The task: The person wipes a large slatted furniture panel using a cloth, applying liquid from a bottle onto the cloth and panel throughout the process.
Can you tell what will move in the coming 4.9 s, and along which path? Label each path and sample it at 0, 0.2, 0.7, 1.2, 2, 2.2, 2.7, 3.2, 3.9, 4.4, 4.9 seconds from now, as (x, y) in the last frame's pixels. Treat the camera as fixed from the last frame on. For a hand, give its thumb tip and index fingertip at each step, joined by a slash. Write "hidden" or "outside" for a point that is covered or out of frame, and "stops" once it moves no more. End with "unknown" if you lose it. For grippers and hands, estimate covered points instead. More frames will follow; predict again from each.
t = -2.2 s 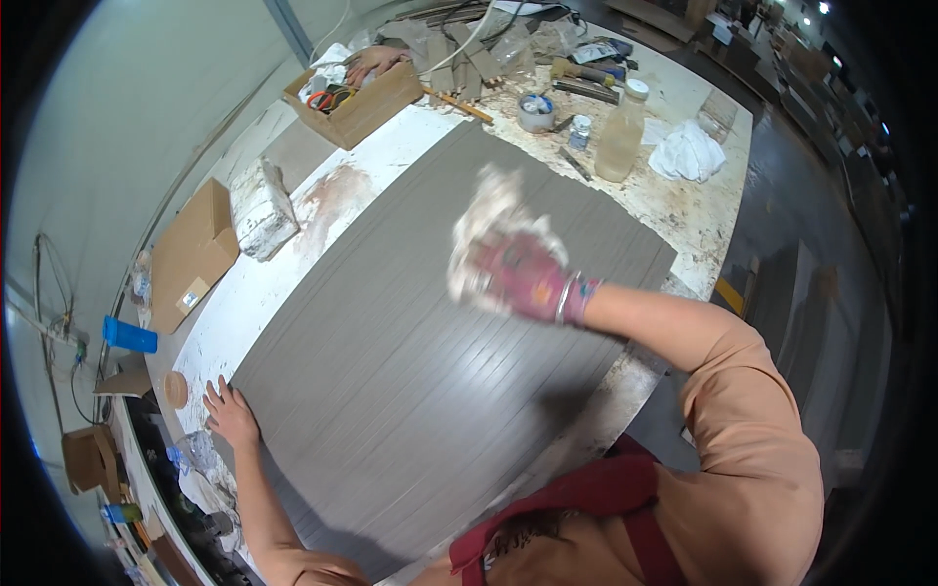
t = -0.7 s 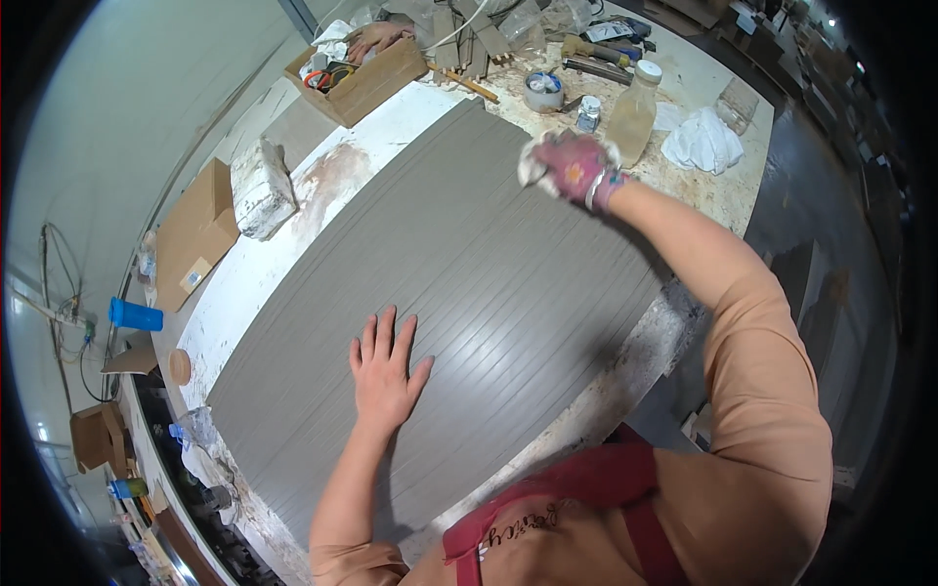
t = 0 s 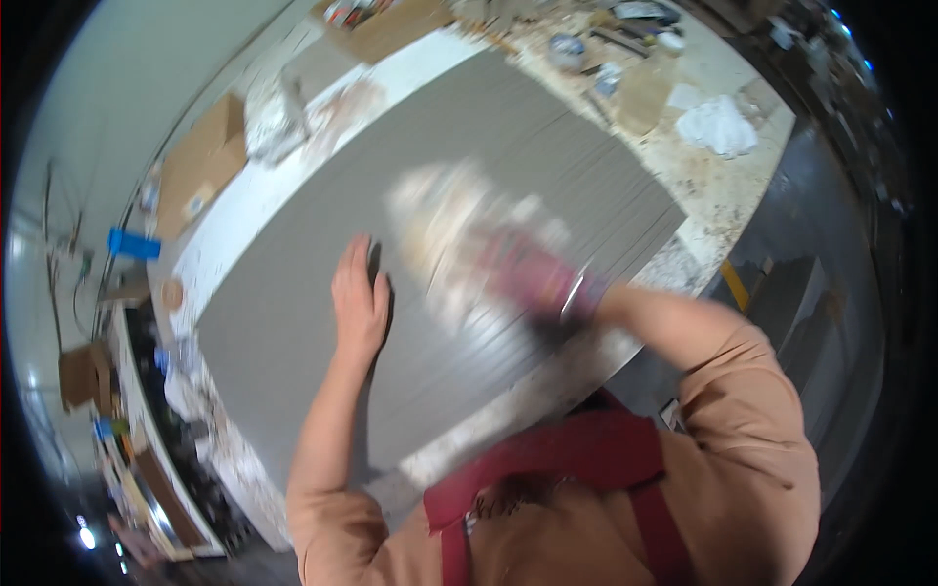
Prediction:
stained off-white wiping cloth: (462, 239) (602, 131) (628, 136) (632, 140) (634, 135) (620, 142) (681, 159) (656, 190) (605, 161) (643, 171) (702, 173)
left hand: (382, 282)/(366, 243) (388, 377)/(355, 330) (419, 450)/(396, 411) (553, 293)/(526, 234) (546, 291)/(523, 235) (542, 291)/(518, 236) (555, 267)/(546, 233) (598, 160)/(579, 157) (521, 384)/(483, 329) (460, 416)/(434, 377) (465, 412)/(437, 372)
right hand: (503, 275)/(478, 253) (590, 158)/(587, 131) (630, 162)/(623, 144) (635, 162)/(630, 148) (644, 149)/(634, 141) (633, 144)/(628, 136) (688, 143)/(685, 130) (662, 193)/(651, 186) (611, 198)/(594, 179) (642, 183)/(628, 173) (695, 150)/(686, 142)

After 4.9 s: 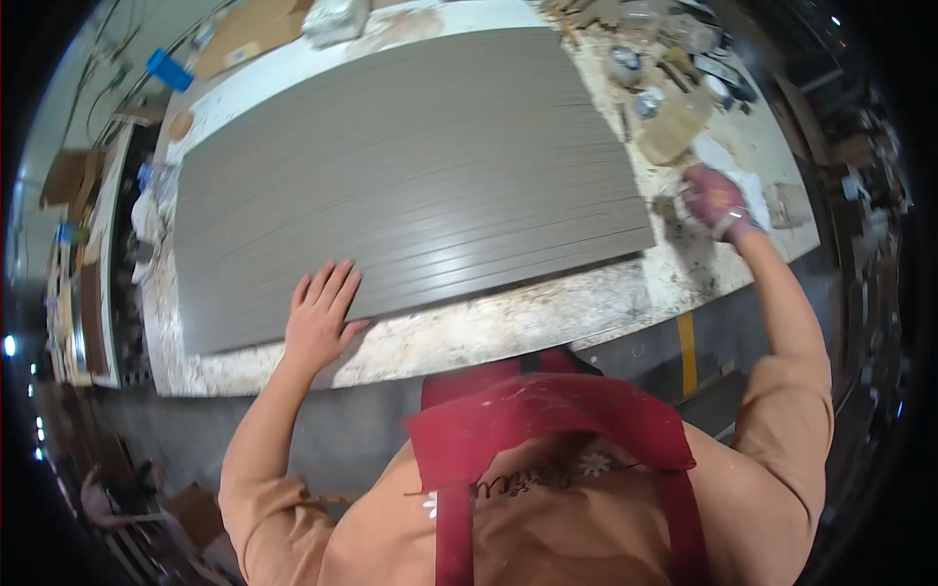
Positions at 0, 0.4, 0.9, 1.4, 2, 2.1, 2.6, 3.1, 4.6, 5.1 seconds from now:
stained off-white wiping cloth: (686, 214) (589, 189) (600, 201) (211, 300) (186, 344) (177, 361) (434, 190) (191, 311) (341, 259) (536, 140)
left hand: (361, 326)/(351, 274) (371, 324)/(346, 265) (224, 361)/(193, 307) (212, 357)/(174, 322) (222, 359)/(211, 337) (218, 362)/(209, 341) (173, 329)/(191, 307) (155, 330)/(176, 314) (294, 253)/(298, 246) (320, 15)/(336, 8)
right hand: (688, 189)/(682, 179) (560, 227)/(563, 186) (559, 214)/(574, 186) (245, 338)/(238, 326) (213, 363)/(188, 351) (191, 366)/(171, 357) (450, 259)/(441, 208) (191, 338)/(182, 330) (383, 237)/(388, 221) (755, 193)/(740, 165)

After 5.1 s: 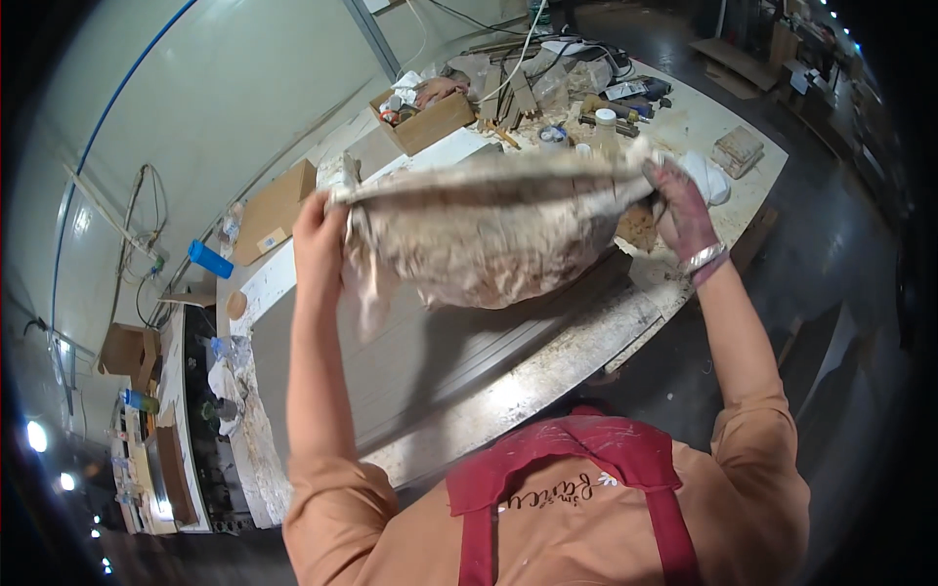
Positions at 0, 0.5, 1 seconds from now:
stained off-white wiping cloth: (484, 231) (496, 301) (508, 286)
left hand: (340, 204)/(347, 197) (389, 320)/(381, 303) (480, 269)/(487, 261)
right hand: (650, 170)/(633, 160) (615, 237)/(617, 217) (552, 256)/(537, 246)

